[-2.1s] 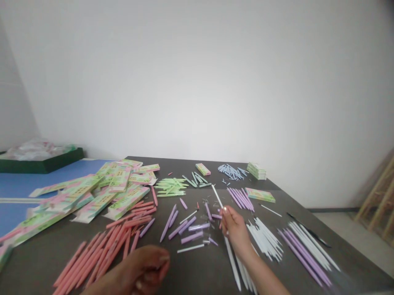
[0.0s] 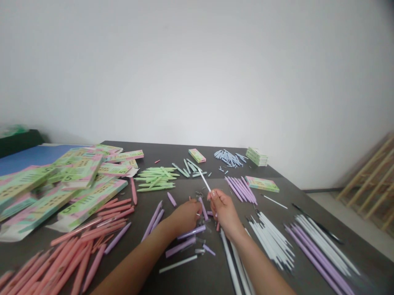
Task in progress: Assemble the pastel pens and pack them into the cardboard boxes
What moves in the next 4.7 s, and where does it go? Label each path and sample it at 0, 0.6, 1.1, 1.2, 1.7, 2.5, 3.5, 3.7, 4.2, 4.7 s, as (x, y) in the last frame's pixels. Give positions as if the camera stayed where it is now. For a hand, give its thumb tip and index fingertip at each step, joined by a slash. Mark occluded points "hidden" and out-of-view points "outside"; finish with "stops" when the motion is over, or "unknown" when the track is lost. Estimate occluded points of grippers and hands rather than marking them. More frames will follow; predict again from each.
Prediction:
white pen refill: (206, 184) (206, 183) (216, 178) (220, 176) (224, 174) (220, 176) (205, 182) (197, 185) (206, 178) (198, 187)
purple pen barrel with clip: (164, 236) (164, 236) (164, 236) (164, 236) (165, 235) (167, 232) (182, 217) (186, 213) (185, 230) (179, 256)
left hand: (200, 215)/(201, 217) (195, 213)/(200, 214) (193, 200)/(197, 204) (189, 193)/(192, 197) (176, 226)/(178, 226) (162, 237)/(165, 234) (183, 219)/(186, 195) (187, 211)/(183, 199) (188, 218)/(185, 211) (203, 222)/(199, 234)
right hand: (211, 191)/(208, 200) (210, 191)/(208, 200) (219, 186)/(218, 192) (223, 184)/(222, 190) (226, 182)/(224, 188) (223, 183)/(221, 191) (211, 191)/(206, 202) (204, 195)/(198, 204) (210, 188)/(203, 197) (204, 200)/(196, 207)

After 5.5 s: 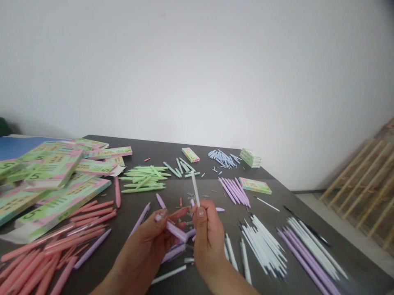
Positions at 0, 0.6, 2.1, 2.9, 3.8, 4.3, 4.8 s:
white pen refill: (196, 193) (190, 189) (198, 187) (194, 187) (188, 194) (205, 180) (208, 176)
left hand: (174, 215)/(172, 218) (195, 234)/(189, 248) (181, 251)/(192, 254) (184, 256)/(192, 261) (180, 232)/(181, 235) (182, 248)/(190, 254) (189, 233)/(191, 237)
right hand: (202, 207)/(192, 215) (194, 205)/(186, 217) (204, 196)/(203, 201) (203, 198)/(201, 202) (198, 204)/(198, 210) (209, 191)/(209, 195) (213, 188)/(212, 193)

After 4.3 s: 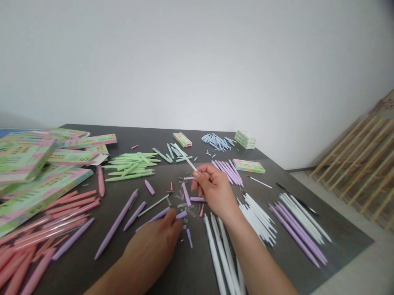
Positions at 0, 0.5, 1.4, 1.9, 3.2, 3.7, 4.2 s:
white pen refill: (190, 162) (192, 158) (196, 158) (195, 158) (190, 160) (188, 161) (191, 167)
left hand: (170, 231)/(179, 235) (176, 217)/(179, 220) (180, 201)/(185, 202) (157, 206)/(164, 204) unknown
right hand: (194, 173)/(195, 177) (198, 169)/(198, 175) (200, 168)/(200, 173) (199, 169)/(198, 174) (194, 172)/(195, 177) stops

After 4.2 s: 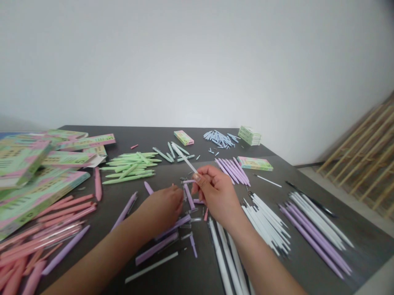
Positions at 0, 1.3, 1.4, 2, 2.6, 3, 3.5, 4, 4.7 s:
white pen refill: (192, 167) (181, 168) (183, 168) (170, 175) (181, 167) (181, 166) (175, 166) (178, 168) (170, 174)
purple pen barrel with clip: hidden (139, 221) (139, 221) (144, 225) (156, 204) (158, 207) (158, 205) (145, 202) (159, 191)
left hand: (179, 202)/(182, 204) (172, 182)/(165, 190) (173, 183)/(166, 191) (177, 185)/(171, 192) (179, 196)/(176, 196) (174, 201)/(176, 201) (171, 202)/(175, 195) (156, 187)/(161, 181) (148, 179)/(150, 170)
right hand: (194, 175)/(194, 180) (189, 183)/(187, 190) (189, 182)/(188, 189) (183, 189)/(181, 197) (182, 182)/(184, 192) (183, 182)/(184, 191) (180, 183)/(182, 193) (180, 185)/(183, 195) (180, 193)/(178, 201)

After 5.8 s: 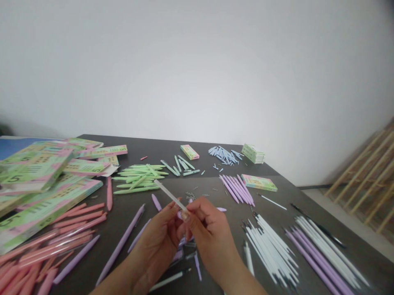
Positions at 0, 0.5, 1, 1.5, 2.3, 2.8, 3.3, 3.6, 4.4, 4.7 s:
white pen refill: (174, 199) (174, 206) (175, 206) (185, 210) (178, 208) (169, 218) (162, 223) (158, 223) (106, 191) (100, 189)
purple pen barrel with clip: (180, 216) (159, 195) (156, 191) (168, 200) (162, 201) (149, 218) (139, 219) (136, 219) (83, 198) (84, 194)
left hand: (185, 205)/(185, 202) (160, 193)/(161, 183) (151, 183)/(153, 176) (166, 191)/(166, 181) (166, 194)/(171, 197) (166, 211)/(174, 213) (151, 209)/(167, 215) (151, 210)/(160, 210) (96, 187)/(102, 182) (87, 185)/(97, 179)
right hand: (185, 209)/(186, 220) (187, 221)/(188, 239) (188, 223)/(190, 241) (195, 218)/(194, 230) (192, 216)/(187, 222) (184, 225)/(173, 219) (180, 230)/(171, 228) (176, 230)/(165, 227) (176, 265)/(167, 271) (173, 256)/(164, 261)

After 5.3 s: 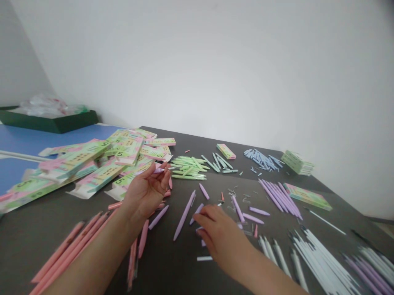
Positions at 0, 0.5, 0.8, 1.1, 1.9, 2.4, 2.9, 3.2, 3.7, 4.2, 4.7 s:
white pen refill: (166, 169) (164, 171) (164, 174) (188, 188) hidden hidden hidden hidden hidden hidden hidden
purple pen barrel with clip: (156, 170) (152, 173) (148, 174) (170, 185) (186, 197) (187, 197) (188, 196) (187, 197) (188, 196) (188, 197) (183, 203)
purple tapered pen tip section: (159, 216) (154, 219) (190, 198) (227, 196) (217, 206) (218, 208) (217, 207) (217, 207) (213, 215) (206, 233) (198, 247)
left hand: (157, 165)/(164, 161) (154, 168)/(161, 164) (157, 169)/(162, 165) (180, 182)/(187, 181) (203, 198)/(212, 198) (210, 199)/(215, 198) (210, 198)/(217, 199) (211, 200)/(218, 202) (209, 202)/(216, 209) (187, 180)/(203, 187) (184, 186)/(195, 194)
right hand: (201, 228)/(192, 221) (158, 211)/(155, 208) (196, 201)/(190, 199) (231, 201)/(227, 195) (225, 211)/(222, 207) (224, 208)/(220, 209) (227, 203)/(222, 220) (224, 205)/(221, 217) (217, 214)/(216, 229) (211, 224)/(203, 252) (202, 248)/(192, 266)

